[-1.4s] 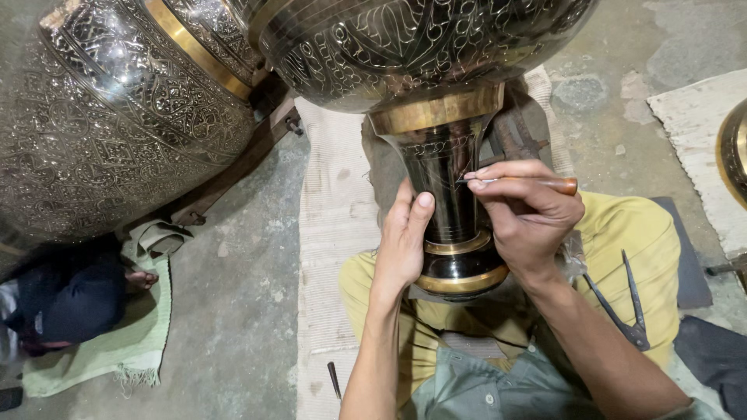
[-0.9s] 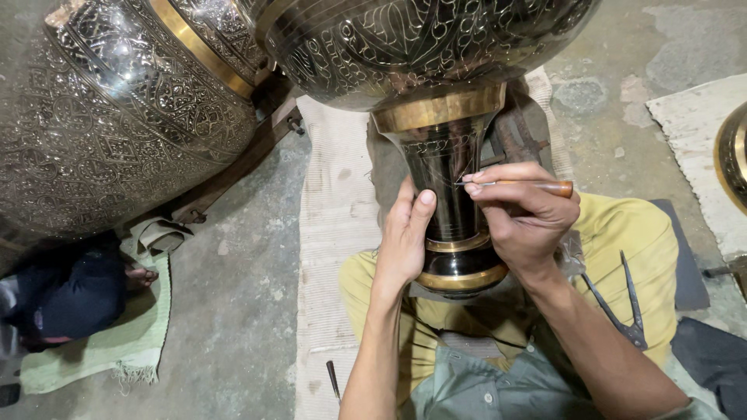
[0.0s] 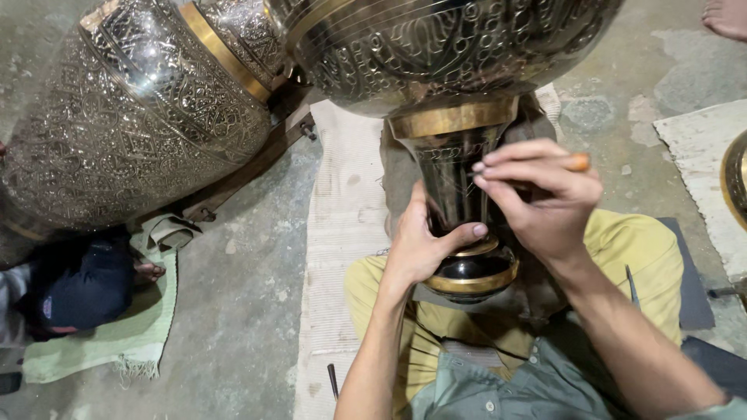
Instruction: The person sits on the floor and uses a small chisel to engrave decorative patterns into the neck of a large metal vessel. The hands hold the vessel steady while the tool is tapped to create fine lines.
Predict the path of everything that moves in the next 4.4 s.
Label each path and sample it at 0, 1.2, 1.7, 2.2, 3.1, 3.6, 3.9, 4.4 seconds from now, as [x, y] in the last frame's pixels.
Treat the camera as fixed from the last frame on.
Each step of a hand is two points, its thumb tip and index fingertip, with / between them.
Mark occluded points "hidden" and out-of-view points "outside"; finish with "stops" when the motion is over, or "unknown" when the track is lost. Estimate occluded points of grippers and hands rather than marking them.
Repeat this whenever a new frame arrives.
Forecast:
small chisel with orange wooden handle: [535, 167] [502, 148] [512, 150] [523, 154] [539, 158] [539, 162] stops
right hand: [487, 172]/[488, 169] [469, 163]/[463, 169] [473, 160]/[470, 169] [475, 165]/[481, 175] [507, 157]/[521, 163] [503, 158]/[515, 162] [503, 160]/[515, 167] [498, 165]/[509, 174]

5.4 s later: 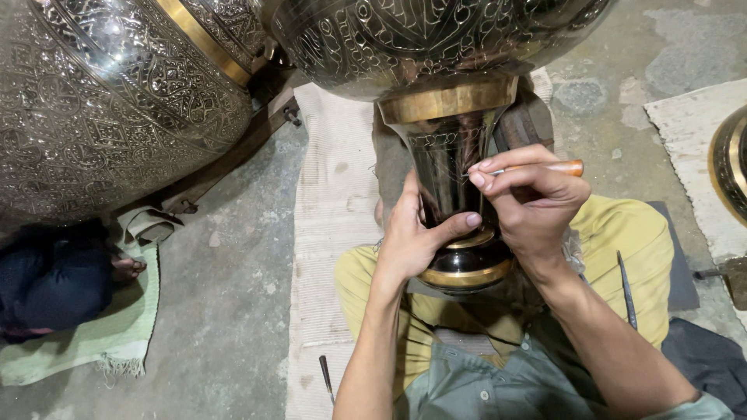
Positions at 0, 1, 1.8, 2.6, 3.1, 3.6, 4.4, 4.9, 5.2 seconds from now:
small chisel with orange wooden handle: [525, 170] [513, 133] [522, 134] [526, 141] [530, 143] [536, 150] [534, 158] stops
left hand: [477, 221]/[445, 162] [474, 222]/[446, 163] [473, 223]/[446, 164] [472, 223]/[443, 161] [473, 222]/[448, 169] [447, 193]/[435, 161] stops
right hand: [480, 172]/[488, 186] [476, 147]/[469, 156] [475, 145]/[475, 159] [474, 148]/[481, 166] [480, 151]/[491, 163] [492, 149]/[504, 161] [484, 156]/[496, 167] stops

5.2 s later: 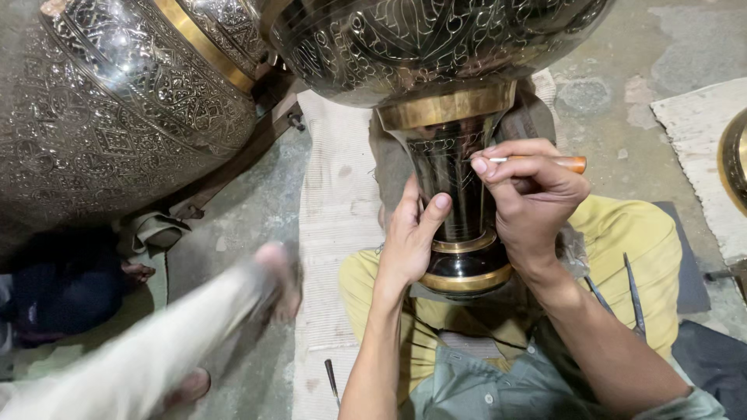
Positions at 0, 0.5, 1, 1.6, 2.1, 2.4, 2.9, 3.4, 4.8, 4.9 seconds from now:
small chisel with orange wooden handle: [529, 162] [527, 161] [562, 167] [573, 175] [566, 171] [560, 162] [491, 141] [493, 149] [492, 143] [492, 141]
left hand: [447, 194]/[432, 162] [449, 190]/[433, 155] [460, 225]/[420, 159] [471, 230]/[436, 172] [451, 233]/[465, 178] [445, 234]/[475, 191] [493, 272]/[409, 165] [498, 285]/[411, 164] stops
right hand: [480, 159]/[490, 170] [476, 162]/[488, 179] [524, 170]/[535, 183] [534, 186]/[546, 192] [529, 183]/[541, 190] [517, 174]/[527, 181] [454, 149]/[440, 151] [460, 157]/[444, 155] [462, 156]/[444, 165] [462, 153]/[443, 163]

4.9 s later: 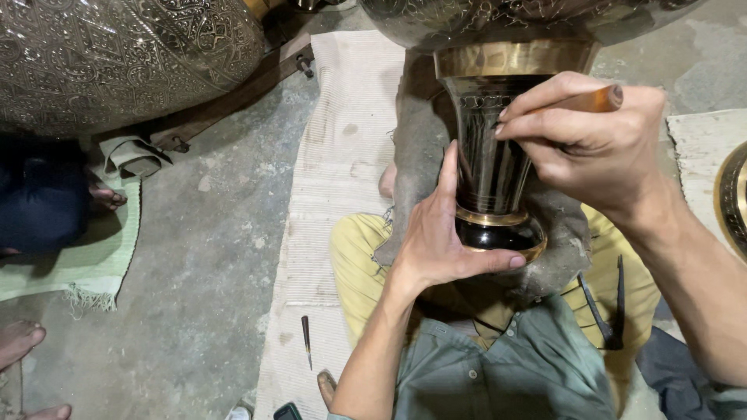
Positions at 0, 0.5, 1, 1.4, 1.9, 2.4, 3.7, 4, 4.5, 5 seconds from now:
small chisel with orange wooden handle: [561, 110] [562, 110] [561, 110] [565, 112] [571, 114] [572, 118] [591, 137] [591, 134] stops
right hand: [521, 121]/[503, 126] [523, 126]/[506, 130] [524, 132]/[507, 134] [524, 133]/[509, 135] [532, 138]/[519, 141] [543, 142]/[527, 144] [558, 134]/[581, 117] [554, 128]/[582, 110] [551, 126]/[564, 122] [549, 128]/[561, 128]

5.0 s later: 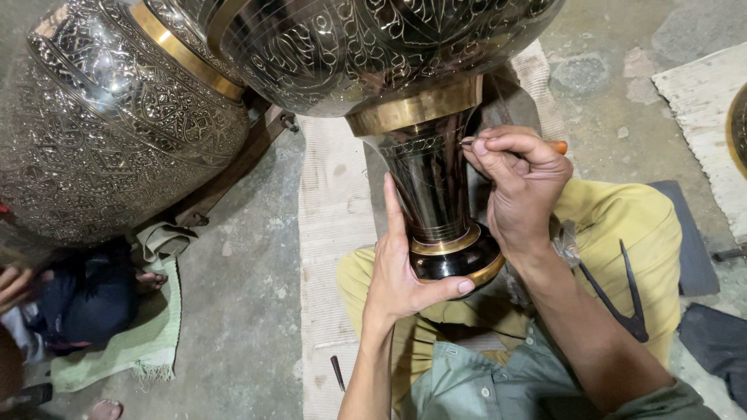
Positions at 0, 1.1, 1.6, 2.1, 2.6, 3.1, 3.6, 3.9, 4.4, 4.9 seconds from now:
small chisel with orange wooden handle: [514, 145] [514, 150] [515, 154] [514, 157] [514, 159] [513, 162] [514, 163] [512, 166] stops
right hand: [479, 145]/[488, 144] [478, 152]/[488, 152] [476, 156]/[487, 158] [475, 157]/[486, 162] [475, 160]/[487, 166] [473, 163]/[482, 170] [473, 164]/[482, 172] [470, 168]/[479, 176] stops

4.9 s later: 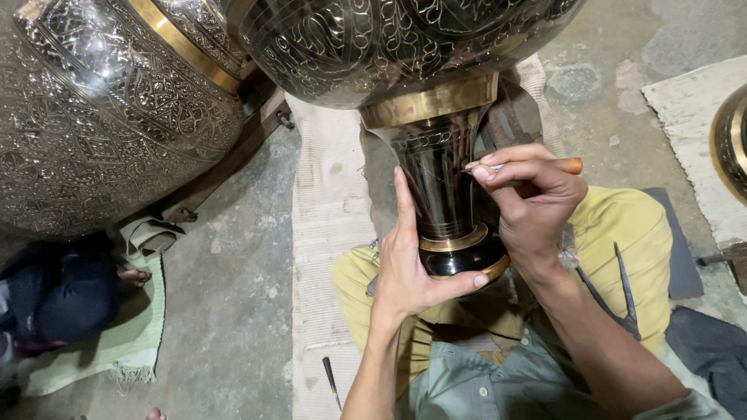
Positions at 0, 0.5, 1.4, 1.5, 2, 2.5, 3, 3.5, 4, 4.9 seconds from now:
small chisel with orange wooden handle: [522, 168] [520, 174] [517, 180] [517, 178] [484, 125] [469, 131] [473, 139] [476, 134] stops
right hand: [479, 168]/[488, 176] [477, 175]/[483, 187] [480, 184]/[478, 194] [479, 178]/[478, 191] [446, 145]/[433, 145] [430, 146]/[414, 143] [441, 156]/[422, 157] [447, 149]/[430, 159] [447, 150]/[430, 158] [447, 156]/[434, 163]

